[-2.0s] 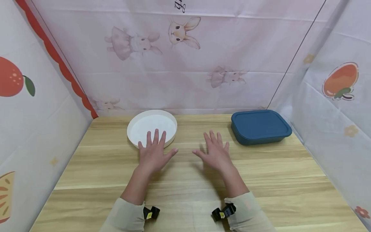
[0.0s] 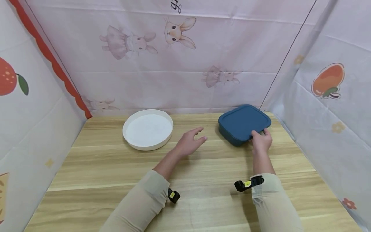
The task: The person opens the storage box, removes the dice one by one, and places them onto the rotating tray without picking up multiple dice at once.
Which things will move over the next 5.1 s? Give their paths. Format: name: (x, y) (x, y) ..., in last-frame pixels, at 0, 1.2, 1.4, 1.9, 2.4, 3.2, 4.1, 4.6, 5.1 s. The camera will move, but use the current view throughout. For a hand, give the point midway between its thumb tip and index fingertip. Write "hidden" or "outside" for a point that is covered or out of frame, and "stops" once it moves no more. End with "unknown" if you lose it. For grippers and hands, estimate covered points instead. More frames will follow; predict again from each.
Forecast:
blue storage box: (244, 129) (218, 138) (214, 137) (209, 134) stops
blue box lid: (245, 122) (218, 132) (213, 131) (209, 129) stops
left hand: (203, 132) (198, 134) (195, 134) (193, 134) (192, 134) (192, 137) (192, 140) (193, 140) (190, 138)
right hand: (256, 130) (231, 130) (228, 130) (224, 129) (224, 129) (201, 140) (195, 147) stops

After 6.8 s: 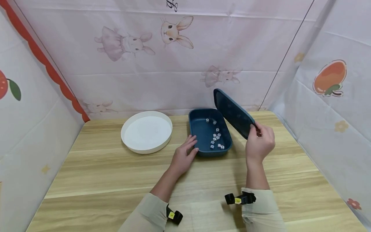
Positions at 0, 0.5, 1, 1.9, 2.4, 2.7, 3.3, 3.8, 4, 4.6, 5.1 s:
blue box lid: (235, 114) (248, 117) (249, 126) (245, 131) stops
left hand: (195, 144) (195, 144) (195, 144) (195, 144) (195, 143) (195, 143) (177, 137) (148, 135) (136, 136) (131, 140) (133, 140)
right hand: (252, 122) (264, 131) (264, 137) (264, 143) (255, 141) (255, 141) (250, 136) (221, 133) (214, 136) (210, 139) (208, 141)

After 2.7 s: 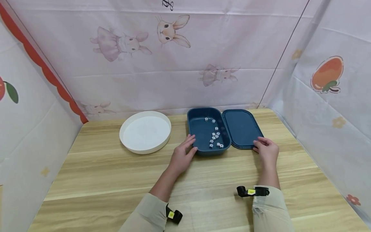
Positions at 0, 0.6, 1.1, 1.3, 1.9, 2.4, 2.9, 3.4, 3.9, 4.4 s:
small white die: (211, 146) (211, 146) (211, 146) (211, 146) (211, 146) (211, 146) (211, 146) (209, 144) (207, 143) (204, 141)
left hand: (194, 143) (176, 137) (146, 136) (135, 136) (130, 141) stops
right hand: (253, 139) (248, 135) (219, 132) (212, 135) (208, 138) (207, 140) (208, 144) (208, 145) (208, 145) (201, 142)

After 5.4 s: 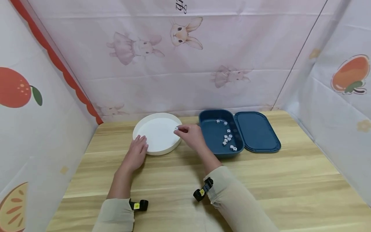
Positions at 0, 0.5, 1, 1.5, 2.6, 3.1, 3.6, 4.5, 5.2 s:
small white die: (176, 130) (169, 133) (167, 139) (165, 144) stops
right hand: (173, 130) (165, 134) (165, 138) (166, 139) (169, 138) (199, 132) (217, 140) (220, 143) (221, 142)

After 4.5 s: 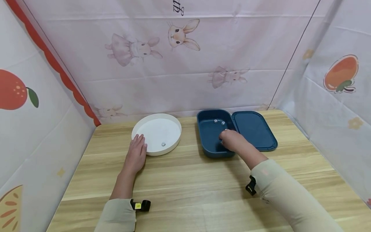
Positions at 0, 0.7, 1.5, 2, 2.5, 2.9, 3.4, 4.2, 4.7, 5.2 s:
small white die: hidden hidden hidden hidden (218, 141) (214, 139) (212, 138) (208, 138) (205, 132) (187, 127)
right hand: (219, 143) (219, 141) (220, 142) (219, 141) (215, 141) (212, 140) (209, 139) (205, 138) (201, 134) (184, 128)

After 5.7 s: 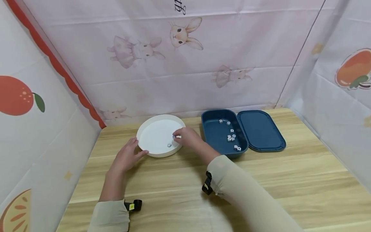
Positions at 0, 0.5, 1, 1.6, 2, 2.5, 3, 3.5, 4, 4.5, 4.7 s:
right hand: (171, 138) (170, 141) (175, 137) (207, 129) (221, 134) (224, 137) (225, 138) (224, 139) (223, 139) (220, 142) (220, 142)

